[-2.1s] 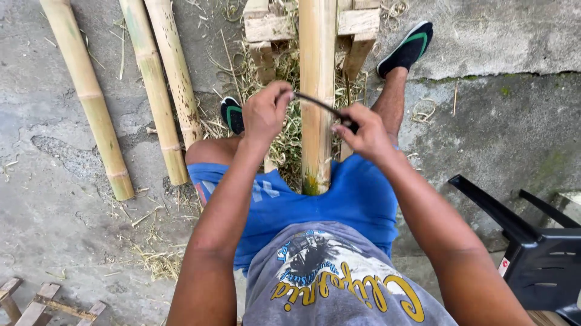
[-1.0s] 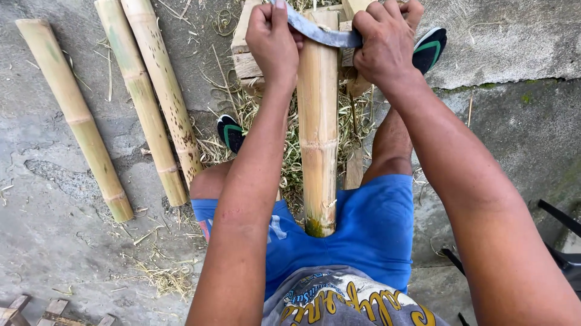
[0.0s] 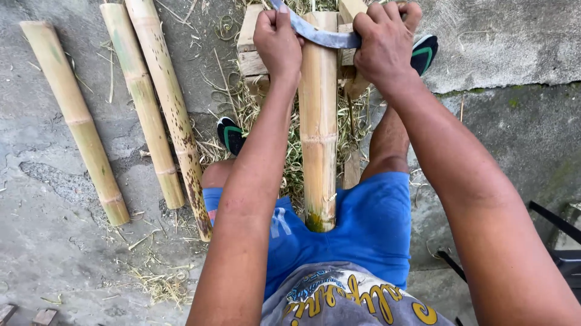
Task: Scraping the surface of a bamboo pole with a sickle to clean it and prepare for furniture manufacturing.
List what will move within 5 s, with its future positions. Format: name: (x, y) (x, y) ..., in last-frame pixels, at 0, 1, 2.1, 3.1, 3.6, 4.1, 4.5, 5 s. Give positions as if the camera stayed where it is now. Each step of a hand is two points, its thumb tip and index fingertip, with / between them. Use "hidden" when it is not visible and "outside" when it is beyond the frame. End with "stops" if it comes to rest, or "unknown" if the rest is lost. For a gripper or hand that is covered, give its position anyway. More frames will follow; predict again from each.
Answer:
curved steel sickle: (330, 39) (330, 11) (346, 13) (338, 144) (338, 123) (336, 62) (334, 175) (327, 119)
left hand: (282, 6)/(290, 20) outside outside (314, 144)/(304, 147) (313, 116)/(304, 121) (301, 57)/(294, 60) (316, 171)/(307, 171) (300, 120)/(293, 126)
right hand: (371, 41)/(362, 35) (373, 13)/(363, 10) (359, 28)/(359, 41) (350, 151)/(351, 155) (347, 126)/(349, 134) (344, 74)/(343, 86) (343, 175)/(344, 178) (339, 125)/(345, 133)

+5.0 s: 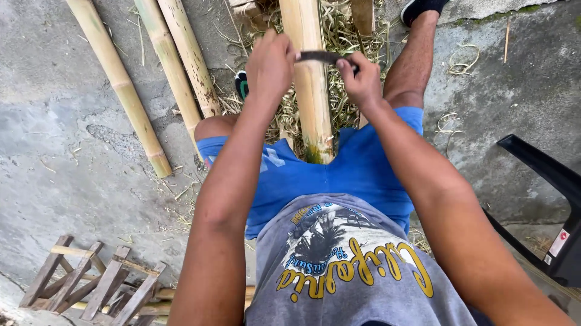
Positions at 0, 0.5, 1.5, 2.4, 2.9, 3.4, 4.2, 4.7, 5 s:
curved steel sickle: (325, 56) (336, 149) (339, 143) outside outside (329, 43) (338, 107) (337, 81) (336, 65)
partly scraped bamboo pole with green strip: (310, 60) (310, 60) (310, 60) (326, 60) stops
left hand: (294, 56)/(287, 64) (308, 152)/(305, 154) (309, 151)/(306, 150) (338, 116)/(317, 83) (295, 10)/outside unknown
right hand: (340, 64)/(349, 73) (350, 142)/(360, 140) (352, 141)/(362, 142) (406, 14)/(391, 34) (347, 5)/(361, 23) outside (351, 110)/(360, 116) (355, 89)/(366, 94) (350, 71)/(366, 78)

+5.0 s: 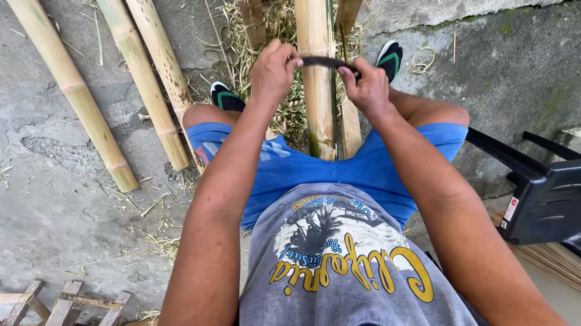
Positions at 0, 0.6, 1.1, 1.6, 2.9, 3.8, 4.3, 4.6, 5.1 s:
curved steel sickle: (327, 62) (334, 135) (330, 53) (335, 148) (331, 148) (326, 132) outside outside (327, 32)
left hand: (302, 60)/(294, 64) (310, 140)/(306, 139) (304, 52)/(295, 56) (310, 151)/(305, 153) (307, 155)/(302, 154) (303, 138)/(296, 137) outside unknown
right hand: (340, 67)/(354, 74) (348, 139)/(357, 140) (344, 58)/(356, 64) (349, 146)/(356, 145) (344, 149)/(353, 148) (339, 136)/(348, 137) outside/(343, 1) outside (342, 34)/(348, 46)

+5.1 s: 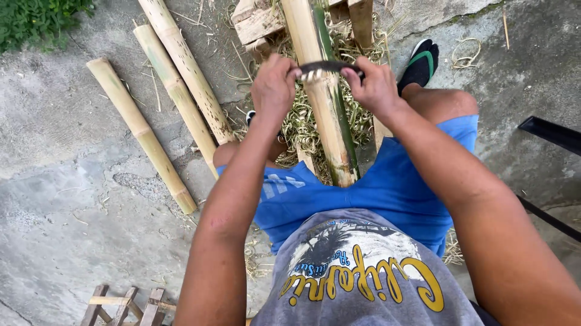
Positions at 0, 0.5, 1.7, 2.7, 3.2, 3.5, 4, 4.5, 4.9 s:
curved steel sickle: (329, 66) (332, 73) (329, 84) (320, 31) (343, 116) (344, 150) (332, 75) (356, 149) (358, 138)
left hand: (297, 62)/(291, 66) (302, 78)/(297, 78) (301, 87)/(295, 91) (289, 33)/(282, 36) (315, 111)/(311, 116) (316, 155)/(315, 157) (306, 80)/(298, 84) (333, 156)/(328, 158) (333, 150)/(328, 149)
right hand: (345, 64)/(354, 72) (346, 83)/(357, 90) (344, 88)/(357, 93) (334, 37)/(342, 46) (358, 118)/(362, 123) (359, 149)/(368, 148) (347, 79)/(357, 83) (370, 146)/(376, 144) (371, 141)/(374, 140)

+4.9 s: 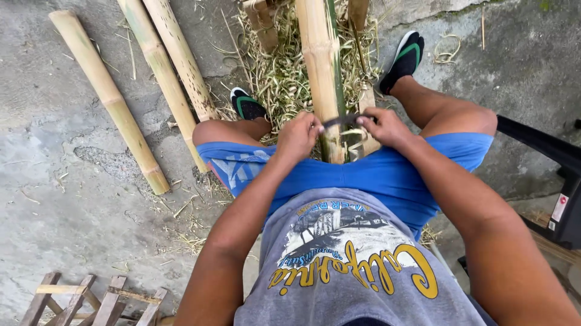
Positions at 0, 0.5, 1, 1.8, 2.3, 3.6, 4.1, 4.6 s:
curved steel sickle: (345, 119) outside outside outside outside outside (316, 34) outside
left hand: (320, 127)/(315, 127) outside outside outside outside outside/(267, 6) (278, 30)/(277, 31) outside
right hand: (357, 123)/(360, 123) outside outside outside outside outside/(333, 3) (340, 58)/(343, 42) outside

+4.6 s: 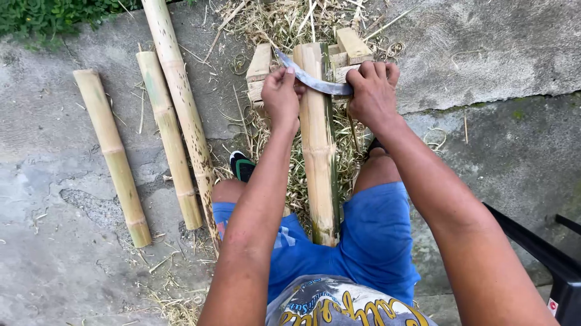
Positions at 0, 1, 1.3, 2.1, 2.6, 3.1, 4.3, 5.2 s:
curved steel sickle: (327, 87) (326, 56) (325, 69) (325, 83) (320, 40) (320, 39) hidden (327, 115)
left hand: (290, 70)/(289, 72) (288, 31)/(294, 40) (291, 49)/(294, 56) (289, 69)/(291, 75) (279, 32)/(284, 37) (274, 30)/(281, 36) (337, 172)/(300, 151) (302, 109)/(295, 96)
right hand: (356, 90)/(350, 82) (346, 54)/(350, 46) (355, 64)/(350, 58) (355, 76)/(352, 72) (355, 43)/(349, 40) (351, 31)/(347, 34) unknown

